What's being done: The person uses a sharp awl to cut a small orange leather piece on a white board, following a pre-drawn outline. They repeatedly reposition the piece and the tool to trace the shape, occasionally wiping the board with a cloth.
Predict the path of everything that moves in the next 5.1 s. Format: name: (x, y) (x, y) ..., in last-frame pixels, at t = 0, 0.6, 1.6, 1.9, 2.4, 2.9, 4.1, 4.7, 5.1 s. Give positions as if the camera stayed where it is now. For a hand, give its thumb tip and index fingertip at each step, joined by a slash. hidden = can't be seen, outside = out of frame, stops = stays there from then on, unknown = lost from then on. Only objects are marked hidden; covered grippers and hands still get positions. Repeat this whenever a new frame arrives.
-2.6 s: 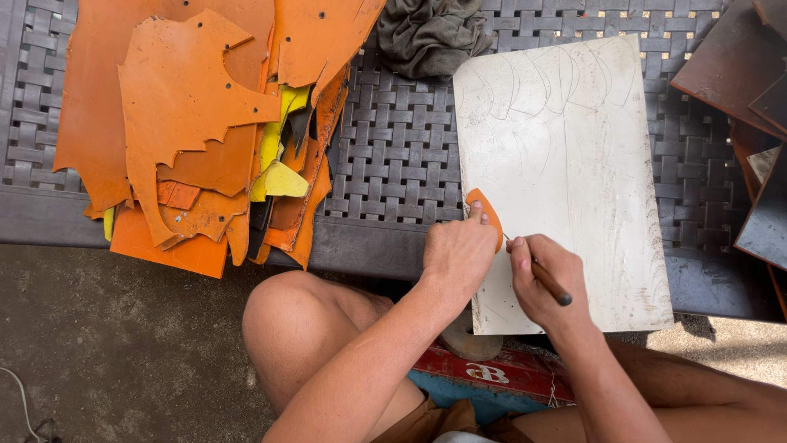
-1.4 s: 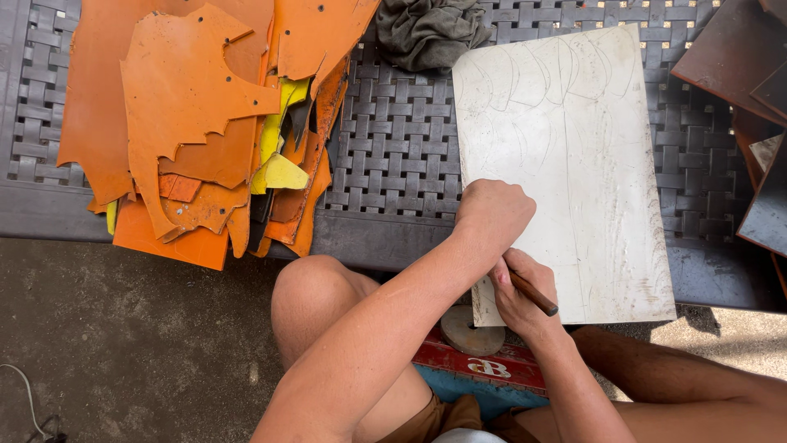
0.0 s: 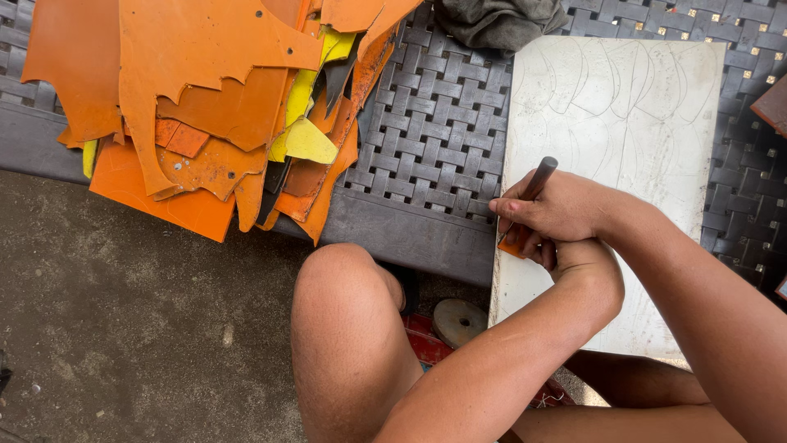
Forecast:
small curved orange piece: (513, 240) (513, 231) (515, 216) (517, 239) (544, 250) (554, 266) (559, 230) stops
awl with dark wooden handle: (530, 192) (515, 155) (667, 146) (732, 330) (708, 338) (609, 310) (590, 273) stops
left hand: (557, 259)/(547, 247) (558, 259)/(548, 242) (550, 250)/(539, 226) (526, 287)/(512, 258) (509, 244)/(526, 241) (541, 289)/(546, 244) (551, 256)/(547, 222) (530, 245)/(549, 224) (545, 256)/(547, 219)
right hand: (486, 205)/(509, 234) (481, 170)/(495, 178) (615, 121)/(594, 150) (663, 294)/(670, 290) (669, 319)/(666, 305) (566, 322)/(587, 265) (545, 277)/(564, 235) stops

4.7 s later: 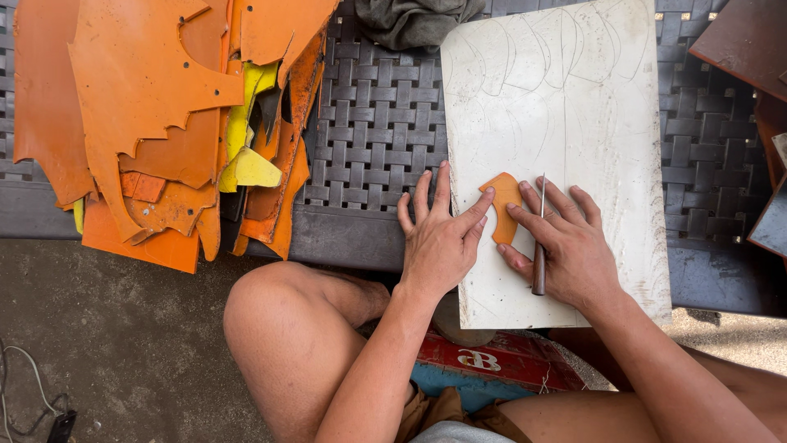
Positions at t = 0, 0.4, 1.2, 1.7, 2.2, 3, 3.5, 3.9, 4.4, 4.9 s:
small curved orange piece: (505, 207) (504, 203) (506, 190) (508, 191) (506, 189) (493, 188) (485, 186) (495, 186) (499, 232) (503, 235)
awl with dark wooden handle: (540, 242) (535, 242) (574, 122) (572, 128) (569, 237) (513, 321) (520, 306) (676, 286) (500, 181) (495, 179)
left hand: (482, 223)/(497, 200) (495, 231)/(494, 195) (488, 234)/(496, 204) (482, 233)/(497, 196) (491, 225)/(499, 189) (508, 211)/(507, 217) (498, 227)/(504, 218) (512, 238)/(514, 223) (535, 245)/(530, 228) (539, 245)/(534, 228)
right hand: (499, 251)/(512, 208) (498, 250)/(511, 208) (533, 115)/(530, 147) (533, 116)/(530, 150) (542, 196)/(535, 227) (492, 293)/(499, 276) (498, 281)/(503, 264) (626, 217)/(630, 211) (477, 212)/(484, 225) (471, 214)/(488, 225)

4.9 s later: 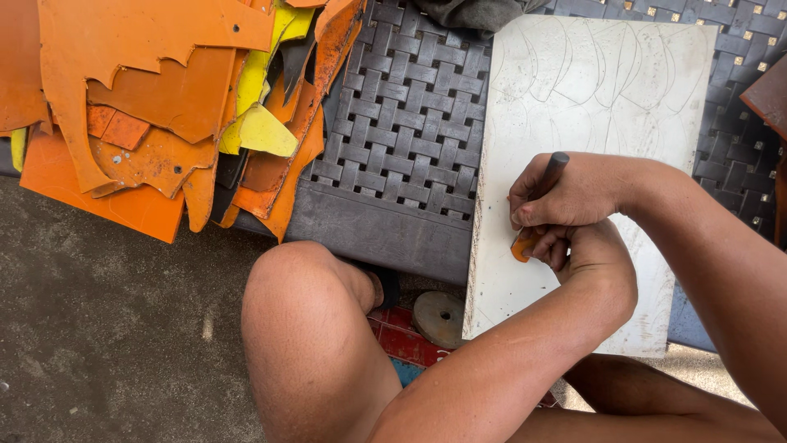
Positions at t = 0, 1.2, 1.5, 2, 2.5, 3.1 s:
small curved orange piece: (523, 244) (526, 229) (531, 224) (528, 199) (526, 279) (567, 231)
awl with dark wooden handle: (544, 187) (569, 140) (572, 132) outside (724, 308) (595, 274)
left hand: (560, 259)/(556, 241) (551, 250)/(546, 233) (538, 250)/(534, 235) (521, 262)/(516, 241) (488, 268)/(515, 238) (558, 252)/(552, 211)
right hand: (509, 221)/(526, 236) (532, 153)/(531, 174) (524, 147)/(531, 171) (715, 243)/(703, 254) (674, 282)/(667, 269) (558, 282)/(581, 236)

